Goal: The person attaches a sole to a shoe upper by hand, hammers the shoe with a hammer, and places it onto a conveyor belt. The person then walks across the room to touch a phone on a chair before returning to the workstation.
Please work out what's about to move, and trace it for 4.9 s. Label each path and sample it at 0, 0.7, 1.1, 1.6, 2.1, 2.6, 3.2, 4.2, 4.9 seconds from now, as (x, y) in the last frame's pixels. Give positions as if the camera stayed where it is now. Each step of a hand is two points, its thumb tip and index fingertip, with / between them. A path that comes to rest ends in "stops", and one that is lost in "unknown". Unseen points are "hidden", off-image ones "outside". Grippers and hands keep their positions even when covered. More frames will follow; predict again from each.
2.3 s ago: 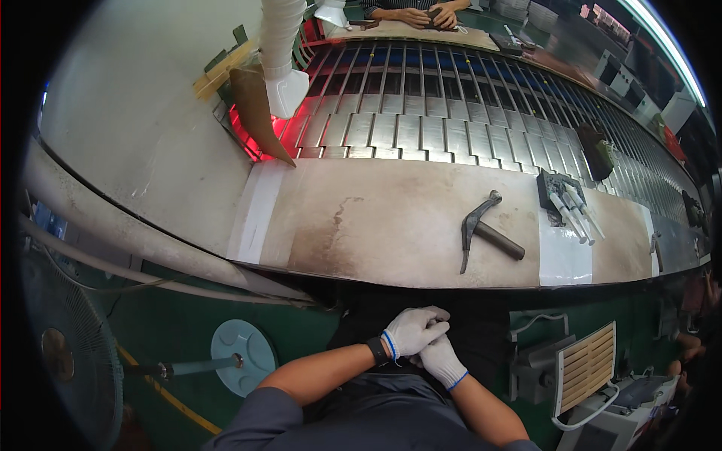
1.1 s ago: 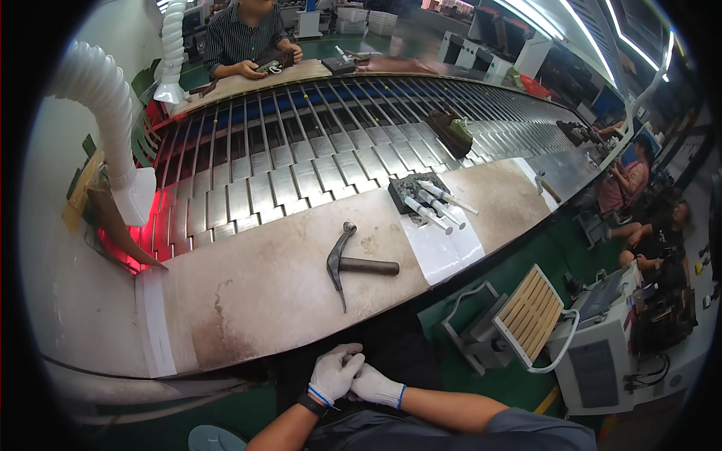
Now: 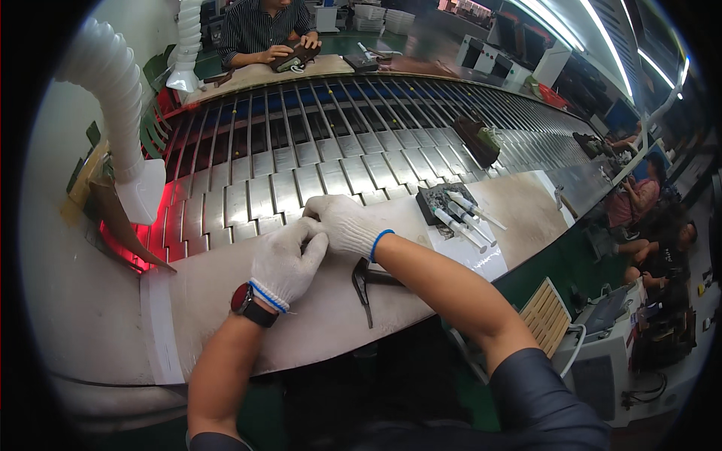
left hand: (324, 240)/(317, 239) (329, 265)/(296, 211) (324, 260)/(301, 212) (302, 248)/(293, 209) (283, 261)/(301, 210) (272, 258)/(289, 208) (267, 263)/(272, 193) (249, 254)/(263, 195) (265, 274)/(251, 202)
right hand: (309, 222)/(313, 216) (261, 226)/(261, 198) (269, 217)/(260, 224) (270, 213)/(261, 218) (271, 214)/(264, 226) (265, 211)/(254, 213) (252, 217)/(269, 223) (243, 230)/(251, 229) (242, 235)/(247, 239)

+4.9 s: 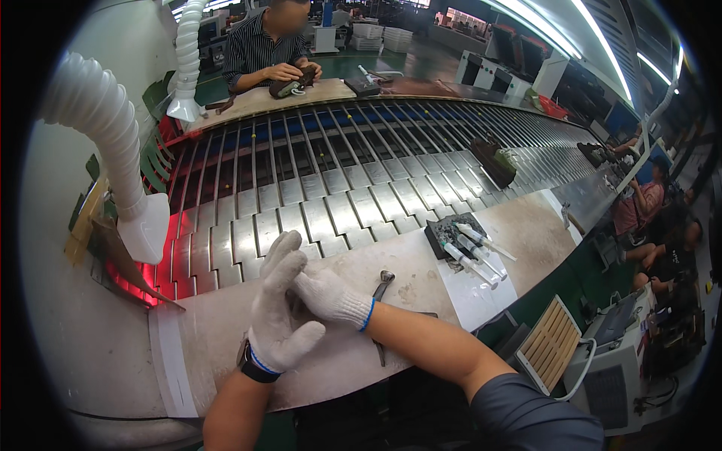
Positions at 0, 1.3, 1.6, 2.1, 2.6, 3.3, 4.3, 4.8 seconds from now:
brown cardboard flap: (122, 260) (122, 260) (122, 260) (135, 272) (126, 284) (114, 292) (142, 276) (142, 276)
white corrugated suction hose with nozzle: (114, 135) (114, 135) (114, 135) (114, 135) (114, 135) (114, 135) (106, 146) (83, 119)
left hand: (313, 323)/(291, 247) (351, 311)/(345, 263) (327, 302)/(311, 258) (173, 306)/(142, 283) (179, 336)/(159, 318) (114, 291)/(81, 283) (132, 168)/(99, 151) (132, 139)/(91, 139)
right hand: (274, 274)/(275, 276) (292, 307)/(287, 287) (346, 324)/(340, 301) (420, 313)/(404, 294) (404, 325)/(384, 294) (403, 307)/(394, 295) (395, 301)/(389, 294) (386, 305)/(384, 299)

